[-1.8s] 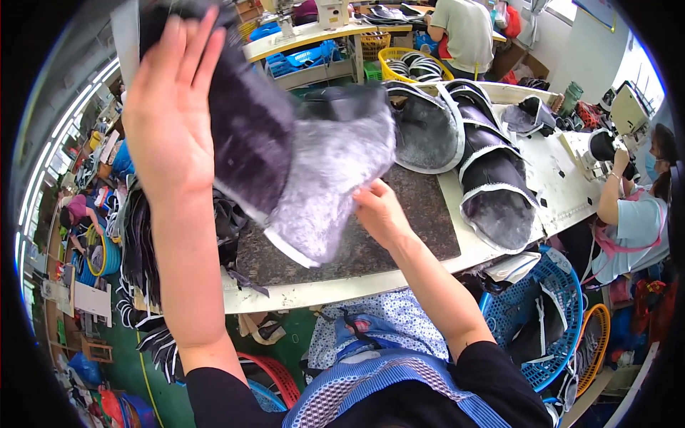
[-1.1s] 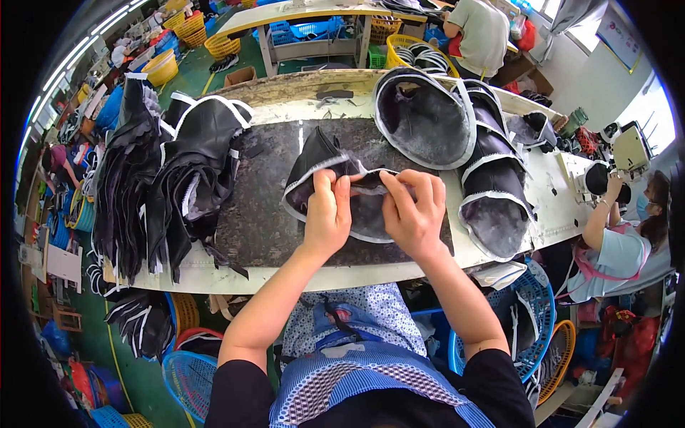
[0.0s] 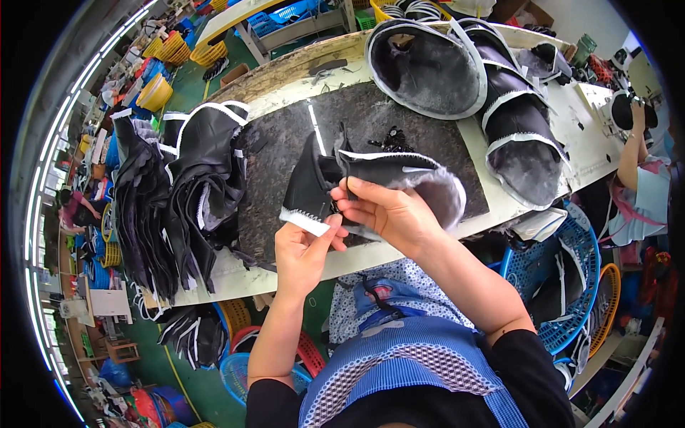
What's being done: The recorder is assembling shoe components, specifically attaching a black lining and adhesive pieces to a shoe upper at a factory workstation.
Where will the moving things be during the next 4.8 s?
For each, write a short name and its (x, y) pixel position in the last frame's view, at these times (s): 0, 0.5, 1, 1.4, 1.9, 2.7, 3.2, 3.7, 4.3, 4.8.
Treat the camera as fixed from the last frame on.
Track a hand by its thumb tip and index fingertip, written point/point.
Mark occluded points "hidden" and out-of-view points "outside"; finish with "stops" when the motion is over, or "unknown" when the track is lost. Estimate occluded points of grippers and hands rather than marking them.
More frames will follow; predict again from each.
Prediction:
black fur-lined boot upper with white trim: (364, 187) (363, 192) (362, 197) (360, 190) (323, 224) (308, 235) (303, 248) (312, 238) (305, 277) (306, 274)
left hand: (337, 221)/(337, 220) (339, 226)/(337, 215) (329, 222)/(329, 222) (329, 208)/(332, 211) (329, 224)/(326, 219) (312, 249)/(316, 244) (302, 268)/(298, 254) (334, 284)/(336, 271) (319, 312)/(312, 294) (326, 312)/(317, 294)
right hand: (358, 179)/(344, 182) (343, 196)/(341, 198) (343, 214)/(341, 220) (348, 210)/(345, 208) (341, 207)/(344, 197) (319, 220)/(322, 214) (309, 237)/(315, 233) (339, 216)/(345, 210) (318, 256)/(330, 229) (320, 247)/(329, 217)

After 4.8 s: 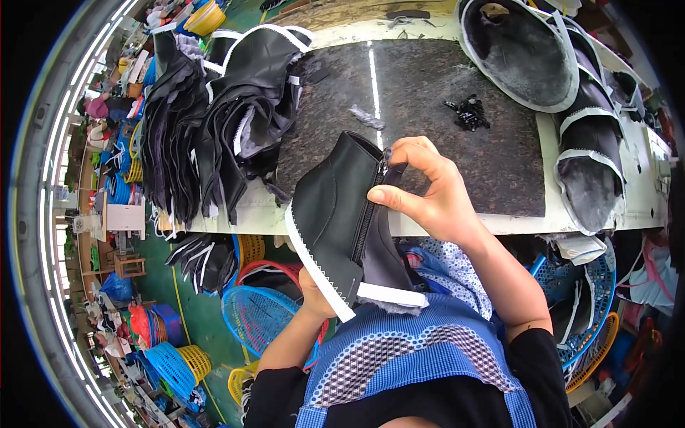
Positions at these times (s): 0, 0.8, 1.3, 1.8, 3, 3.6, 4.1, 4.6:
black fur-lined boot upper with white trim: (345, 227) (538, 99) (523, 80) (524, 87) stops
black fur-lined boot upper with white trim: (253, 66) (253, 66) (253, 66) (253, 66) (365, 98) (359, 89) (381, 83) (386, 83)
small black zipper slider: hidden hidden hidden hidden (460, 190) (437, 158) (462, 165) (465, 166)
left hand: (355, 274)/(351, 251) (496, 258)/(501, 245) (449, 126)/(450, 118) (382, 197)/(387, 180) (401, 203)/(407, 182) (397, 173)/(402, 175) (433, 150)/(440, 142) (451, 155)/(457, 144)
right hand: (373, 204)/(391, 172) (575, 71)/(561, 37) (546, 80)/(559, 39) (485, 116)/(484, 120) (460, 193)/(459, 194) (441, 142)/(439, 146) (473, 165)/(471, 155) (475, 155)/(477, 149)

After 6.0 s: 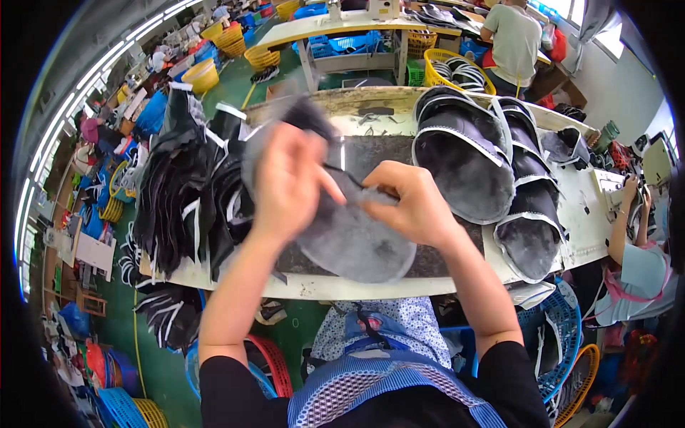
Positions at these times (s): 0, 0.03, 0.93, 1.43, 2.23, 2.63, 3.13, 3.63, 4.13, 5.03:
black fur-lined boot upper with white trim: (337, 214) (345, 211) (336, 224) (353, 228) (351, 240) (363, 239) (377, 234) (367, 255) (344, 260) (335, 286)
small black zipper slider: hidden hidden hidden hidden hidden hidden hidden hidden (362, 240) (376, 240)
left hand: (286, 113)/(286, 117) (325, 147)/(319, 150) (345, 210)/(345, 208) (314, 255)/(313, 259) (325, 265)/(327, 267) (330, 257)/(330, 261) (348, 244)/(346, 248) (357, 248)/(354, 250) (341, 273)/(346, 270) (330, 324)/(336, 315)
right hand: (368, 197)/(371, 185) (370, 204)/(370, 188) (378, 230)/(369, 235) (343, 227)/(330, 227) (339, 252)/(333, 262) (342, 254)/(335, 263) (363, 249)/(358, 255) (380, 240)/(382, 228) (361, 248)/(365, 246) (375, 255)/(375, 242)

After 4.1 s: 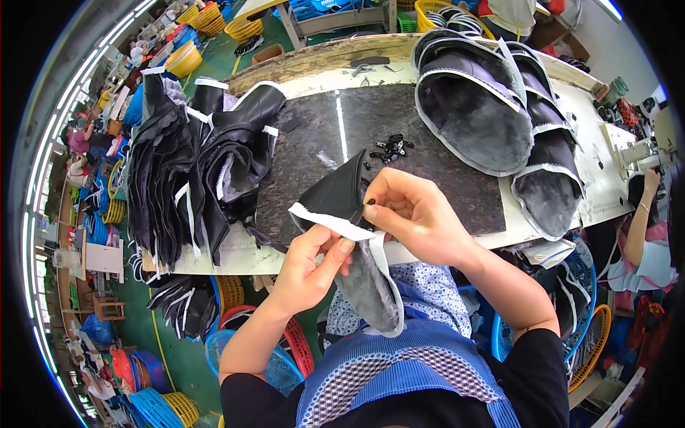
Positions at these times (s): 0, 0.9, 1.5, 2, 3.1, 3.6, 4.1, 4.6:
black fur-lined boot upper with white trim: (351, 230) (342, 259) (328, 266) (434, 210) (494, 145) stops
black fur-lined boot upper with white trim: (241, 123) (241, 123) (241, 123) (241, 123) (241, 123) (274, 158) (299, 161) (323, 141)
small black zipper slider: (369, 203) (386, 201) (362, 207) hidden hidden hidden hidden hidden
small black zipper slider: hidden hidden hidden hidden hidden (388, 157) (400, 190) (402, 202)
left hand: (349, 243)/(355, 239) (342, 299)/(348, 289) (333, 309)/(322, 286) (466, 296)/(481, 274) (276, 227)/(262, 211) (283, 236)/(281, 225) (365, 254)/(363, 212) (397, 216)/(395, 211)
right hand: (370, 213)/(374, 211) (386, 219)/(385, 204) (352, 248)/(361, 226) (473, 218)/(471, 160) (421, 148)/(422, 143) (403, 145)/(388, 150) (409, 179)/(401, 184) (407, 199)/(406, 206)

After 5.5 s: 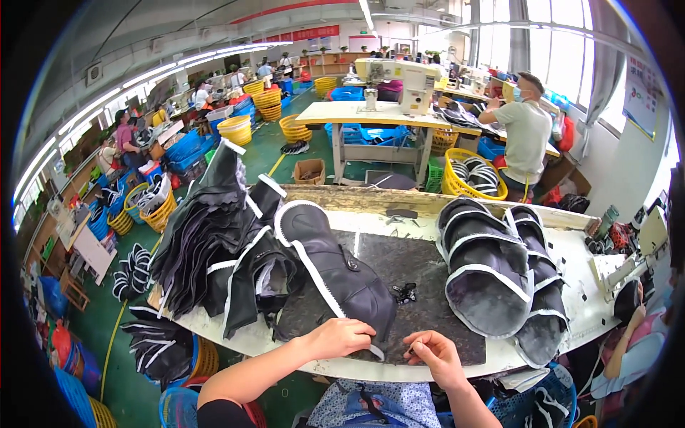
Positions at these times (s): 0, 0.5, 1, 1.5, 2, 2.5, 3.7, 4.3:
black fur-lined boot upper with white trim: (340, 276) (347, 268) (351, 268) (353, 270) (362, 261) (369, 267) (363, 268) (329, 264)
small black zipper slider: (410, 350) hidden hidden hidden (426, 316) (420, 318) hidden hidden
left hand: (367, 346)/(369, 341) (379, 336)/(374, 332) (387, 339)/(388, 334) (391, 335)/(396, 333) (397, 308)/(403, 302) (413, 316)/(418, 308) (410, 319)/(413, 314) (275, 143)/(288, 148)
right hand: (416, 345)/(411, 347) (402, 335)/(401, 337) (392, 340)/(394, 340) (396, 346)/(399, 346) (430, 320)/(432, 314) (427, 319)/(431, 314) (426, 318)/(427, 306) (400, 290)/(402, 290)

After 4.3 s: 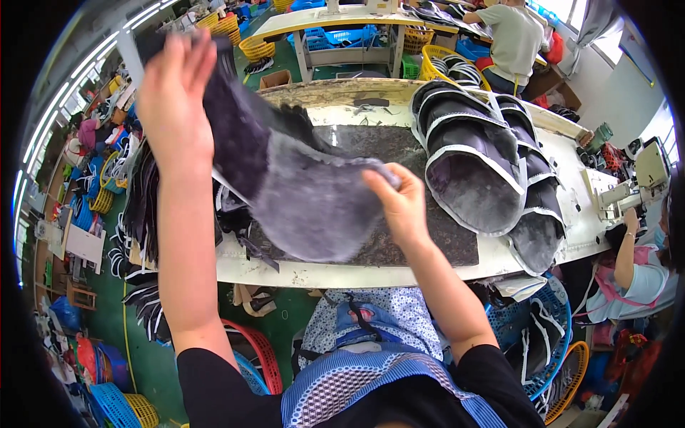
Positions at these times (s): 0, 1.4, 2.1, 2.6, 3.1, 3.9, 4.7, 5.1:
black fur-lined boot upper with white trim: (284, 166) (333, 211) (314, 213) (317, 216) (325, 221) (308, 246) (307, 251) (303, 253)
left hand: (177, 44)/(195, 44) (313, 208)/(312, 211) (312, 248)/(309, 243) (307, 240)/(307, 240) (316, 229)/(320, 229) (307, 256)/(298, 257) (299, 267)/(299, 267) (298, 272)/(297, 258)
right hand: (362, 178)/(366, 179) (389, 205)/(377, 207) (322, 219)/(317, 227) (325, 231)/(329, 232) (330, 234)/(336, 234) (321, 243)/(326, 245) (320, 242)/(330, 239) (314, 259)/(322, 253)

